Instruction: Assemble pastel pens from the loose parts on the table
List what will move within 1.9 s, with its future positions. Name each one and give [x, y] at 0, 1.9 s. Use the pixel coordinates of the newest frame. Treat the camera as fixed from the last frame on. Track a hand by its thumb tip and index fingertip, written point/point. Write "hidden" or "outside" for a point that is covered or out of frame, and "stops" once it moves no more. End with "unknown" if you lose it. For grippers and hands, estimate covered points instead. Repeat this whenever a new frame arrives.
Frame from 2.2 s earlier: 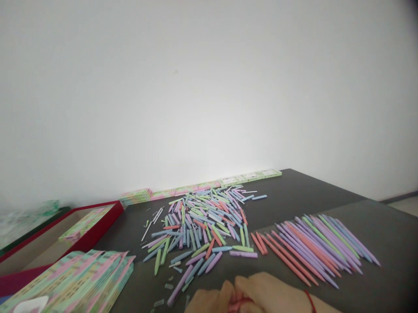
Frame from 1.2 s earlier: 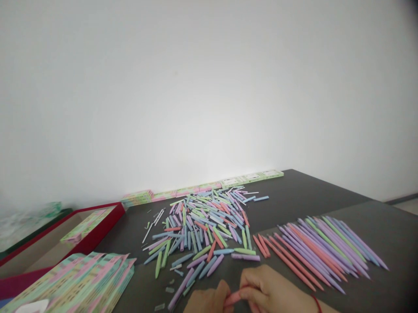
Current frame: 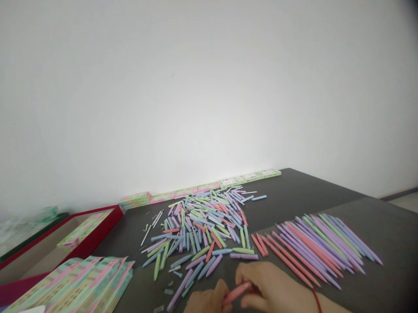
right hand: [243, 295]/[246, 298] [241, 301]/[238, 293]

